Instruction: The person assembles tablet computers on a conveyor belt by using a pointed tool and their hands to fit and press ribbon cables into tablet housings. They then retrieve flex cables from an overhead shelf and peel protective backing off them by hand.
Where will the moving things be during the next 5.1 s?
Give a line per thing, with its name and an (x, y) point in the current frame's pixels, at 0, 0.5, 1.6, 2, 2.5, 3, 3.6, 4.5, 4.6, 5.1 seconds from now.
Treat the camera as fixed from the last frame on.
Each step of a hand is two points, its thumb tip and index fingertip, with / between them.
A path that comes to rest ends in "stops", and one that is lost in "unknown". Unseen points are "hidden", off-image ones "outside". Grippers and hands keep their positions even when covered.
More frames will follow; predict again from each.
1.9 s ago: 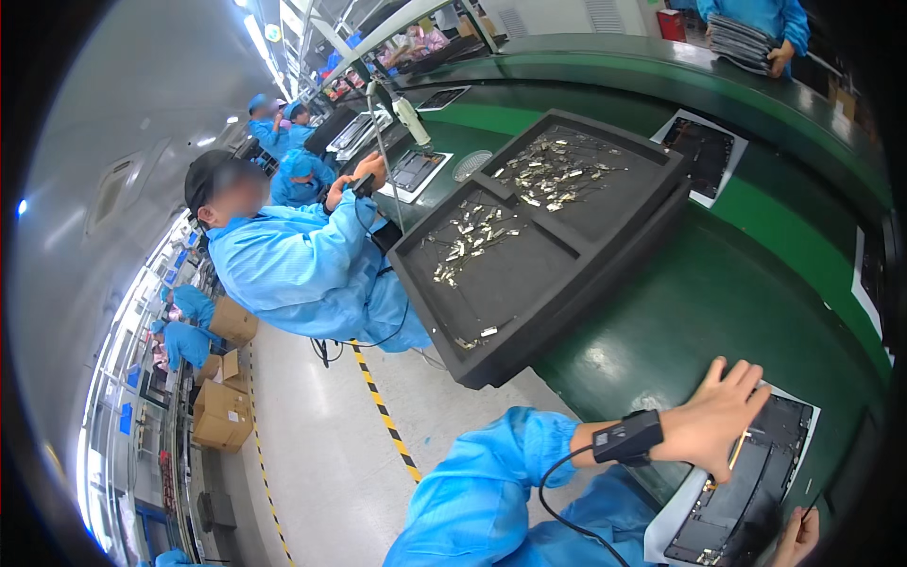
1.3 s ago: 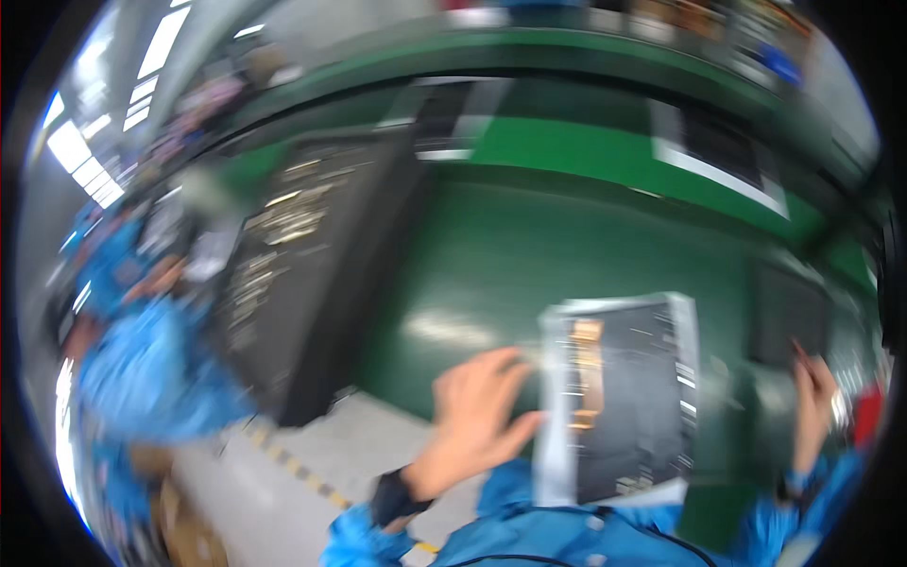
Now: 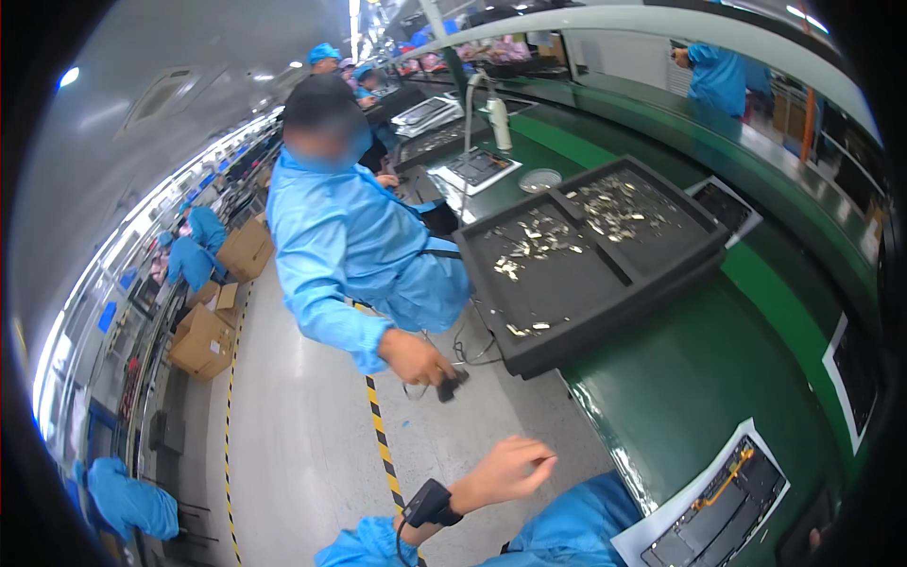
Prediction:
black pointed stick tool: hidden hidden hidden (626, 566) outside outside hidden (706, 512) (688, 517) (672, 502)
small orange pressing tool: hidden hidden hidden (790, 548) (790, 548) (790, 548) (790, 545) (707, 496) (722, 501) (782, 521)
left hand: (550, 469)/(551, 465) (515, 558)/(535, 555) outside outside (681, 474)/(681, 471) (742, 429)/(756, 416) (686, 482)/(701, 485) (705, 475)/(717, 468) stops

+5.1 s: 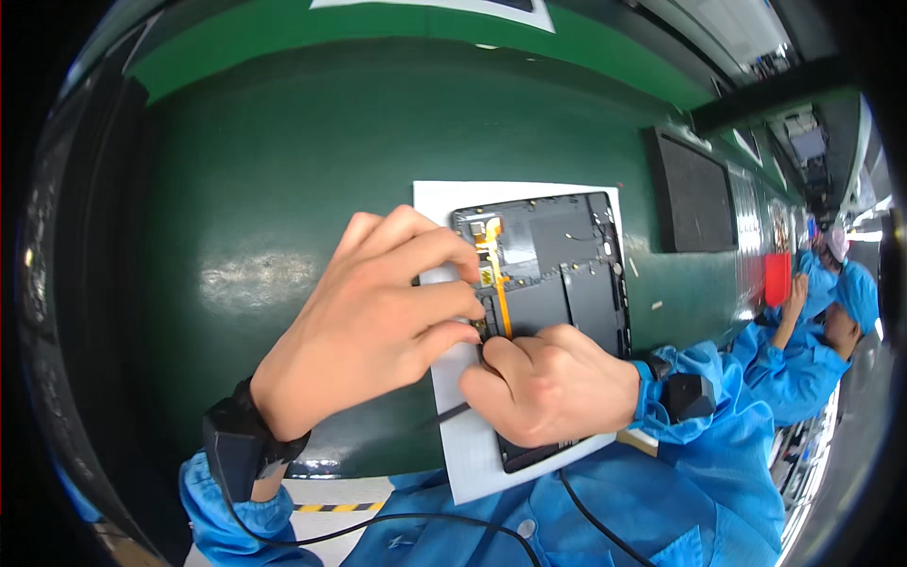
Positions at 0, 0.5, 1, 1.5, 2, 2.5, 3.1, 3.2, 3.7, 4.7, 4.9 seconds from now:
black tablet housing on white sheet: (546, 319) (542, 320) (562, 326) (522, 319) (532, 316) (527, 317) (521, 315) (524, 315) (534, 320) (499, 282) (467, 135)
black pointed stick tool: (461, 410) (540, 368) (608, 325) (578, 332) (582, 355) (580, 358) (612, 325) (621, 324) (584, 351) (638, 331) (660, 326)
small orange pressing tool: (654, 247) (717, 186) (719, 212) (720, 238) stops
orange flex ribbon cable: (502, 295) (465, 292) (466, 300) (466, 306) (466, 314) (462, 315) (443, 307) (448, 306) (481, 314) outside outside
left hand: (456, 341)/(464, 317) (455, 377)/(486, 371) (499, 385)/(507, 379) (448, 382)/(469, 362) (451, 381)/(473, 367) (445, 371)/(468, 362) (438, 388)/(485, 383) (440, 391)/(490, 383) (460, 371)/(469, 356) (435, 249)/(426, 214) (431, 62)/(429, 22)
right hand: (511, 386)/(511, 382) (738, 190)/(723, 189) (595, 320)/(597, 315) (547, 335)/(571, 329) (532, 360)/(558, 354) (519, 359)/(541, 359) (562, 337)/(587, 303) (565, 345)/(586, 296) (522, 365)/(543, 364) (619, 333)/(629, 335) (642, 333)/(647, 335)

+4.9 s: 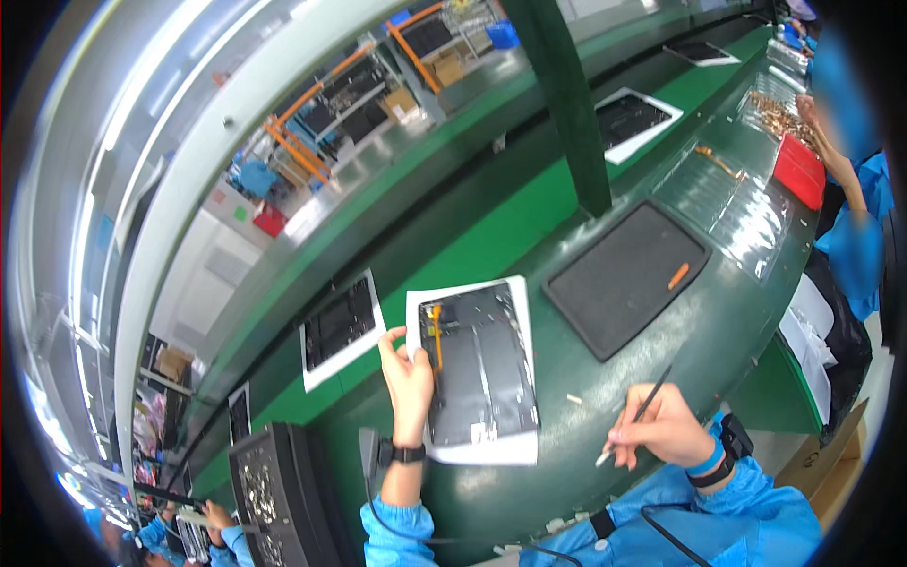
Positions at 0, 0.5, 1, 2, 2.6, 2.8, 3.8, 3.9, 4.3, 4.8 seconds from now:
black tablet housing on white sheet: (478, 364) (401, 280) stops
black tablet housing on white sheet: (340, 326) (340, 326) (374, 296) (367, 456) (495, 495) (529, 472) (531, 468) (535, 465) (535, 477) (513, 478)
black pointed stick tool: (638, 414) (636, 427) (654, 414) (702, 377) hidden hidden (740, 171) (672, 312) (472, 445) (490, 431)
orange flex ribbon cable: (720, 162) (720, 162) (720, 162) (720, 162) (720, 162) (710, 188) (680, 333) (544, 501) (429, 501) (428, 482)
left hand: (423, 350)/(407, 329) (361, 269)/(349, 269) (291, 367)/(291, 370) (379, 509)/(378, 493) outside/(560, 521) outside/(586, 511) (431, 439)/(436, 427) (435, 439)/(447, 427) (444, 450)/(453, 446) (434, 452)/(441, 446)
right hand: (614, 432)/(629, 427) (612, 446)/(628, 440) (644, 402)/(659, 397) (716, 300)/(701, 353) (729, 174)/(716, 169) (713, 176)/(702, 172) (706, 212)/(699, 187) (629, 349)/(629, 333) (467, 462)/(486, 468) (483, 453)/(503, 462)

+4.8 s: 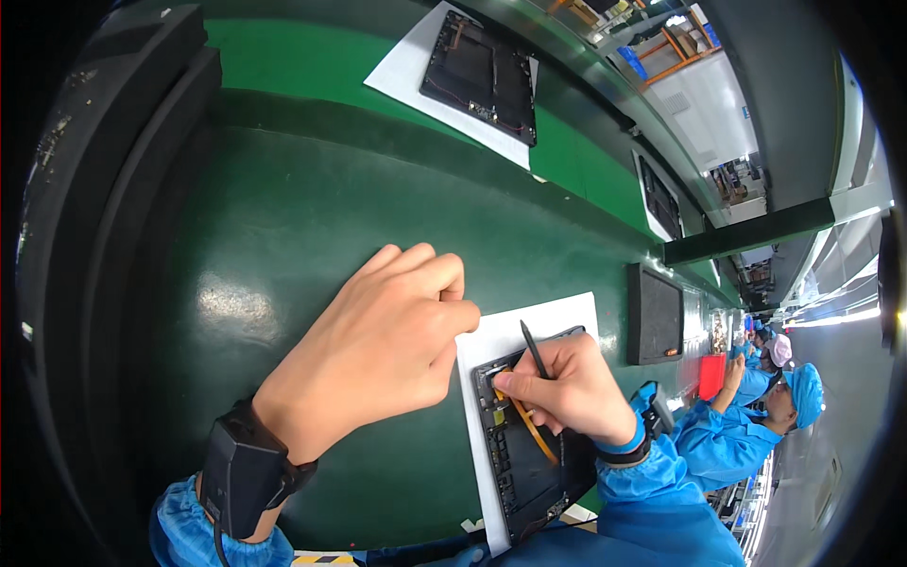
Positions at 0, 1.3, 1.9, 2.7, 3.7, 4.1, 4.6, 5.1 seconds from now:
black tablet housing on white sheet: (539, 432) (554, 407) (557, 395) (566, 392) (562, 399) (551, 408) (533, 408) (542, 422)
black pointed stick tool: (536, 354) (540, 450) (540, 453) (541, 444) (655, 367) (676, 349) (672, 326) (716, 316)
orange flex ribbon cable: (530, 422) (496, 427) (505, 424) (515, 413) (509, 403) (492, 396) (473, 384) (499, 402)
left hand: (433, 332)/(459, 331) (468, 418)/(496, 399) (467, 415)/(509, 389) (476, 394)/(519, 377) (489, 387)/(519, 371) (493, 437)/(520, 419) (484, 474)/(503, 451) (492, 472)/(509, 461)
right hand: (498, 375)/(523, 402) (531, 453)/(535, 470) (525, 451)/(534, 469) (532, 448)/(539, 460) (554, 467)/(535, 440) (665, 351)/(667, 339) (665, 331)/(667, 330) (694, 313)/(686, 319)

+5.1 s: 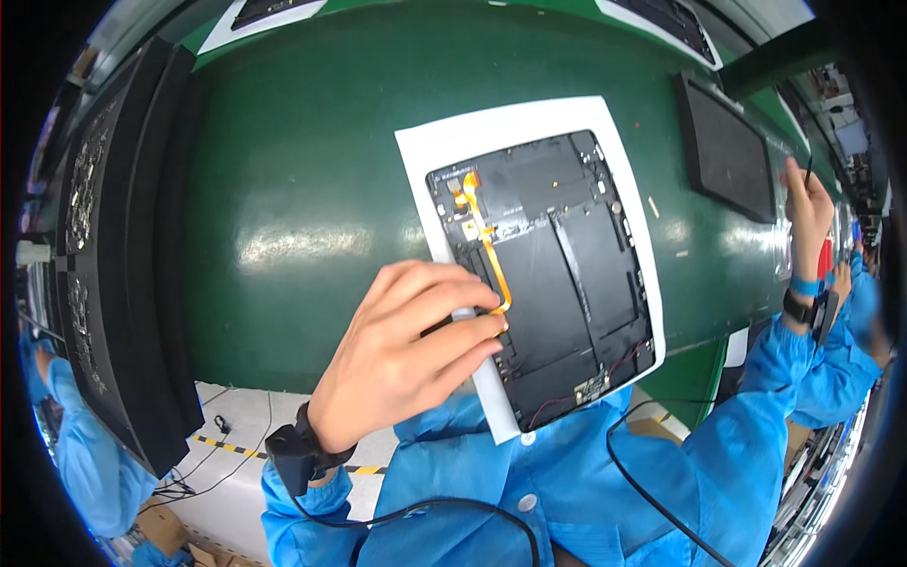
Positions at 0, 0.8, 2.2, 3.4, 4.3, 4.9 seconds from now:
black tablet housing on white sheet: (546, 276) (533, 266) (540, 264) (515, 249) (516, 254) (510, 255)
black pointed stick tool: (809, 170) (546, 313) hidden (576, 294) (568, 370) (571, 301)
small orange pressing tool: hidden (512, 317) (761, 157) (767, 210) stops
orange flex ribbon cable: (490, 252) (477, 242) (484, 244) (469, 247) stops
left hand: (482, 345)/(494, 328) (454, 336)/(464, 289) (471, 364)/(494, 334) (463, 384)/(473, 358) (441, 370)/(458, 348) (441, 350)/(447, 316)
right hand: (781, 163)/(775, 175) (522, 332)/(512, 300) (783, 153)/(765, 161) (535, 300)/(573, 287) (514, 375)/(533, 364) (537, 306)/(570, 301)

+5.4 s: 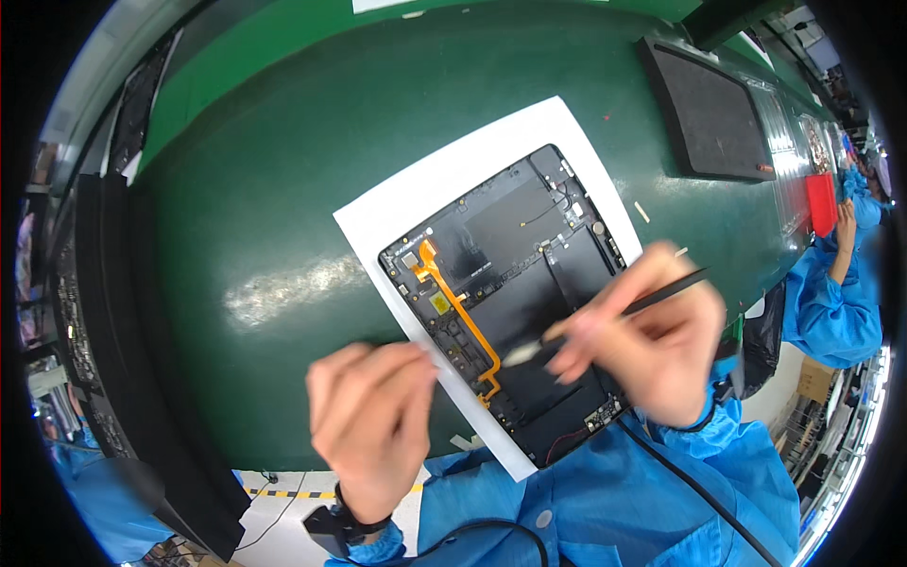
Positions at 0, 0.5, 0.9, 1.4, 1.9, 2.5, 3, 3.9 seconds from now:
black tablet housing on white sheet: (507, 301) (536, 324) (233, 64) (232, 34) (192, 47) stops
black tablet housing on white sheet: outside outside outside outside outside outside (598, 223) (597, 279)
black pointed stick tool: (607, 316) (645, 286) (667, 299) (719, 283) (753, 327) hidden hidden hidden
orange flex ribbon cable: hidden (782, 121) (782, 121) (782, 121) (782, 121) (782, 121) (793, 97) (715, 262)
left hand: (432, 374)/(423, 372) (412, 323)/(403, 341) (170, 55)/(164, 35) (197, 15)/(190, 13) (299, 3)/(284, 11) (279, 39)/(292, 1) (570, 458)/(543, 355) (391, 182)/(442, 130)
right hand: (596, 304)/(619, 300) (642, 274)/(651, 275) (670, 289)/(666, 280) (727, 272)/(720, 261) (768, 309)/(759, 297) (805, 143)/(800, 143) (793, 109)/(791, 104) (685, 156)/(673, 171)

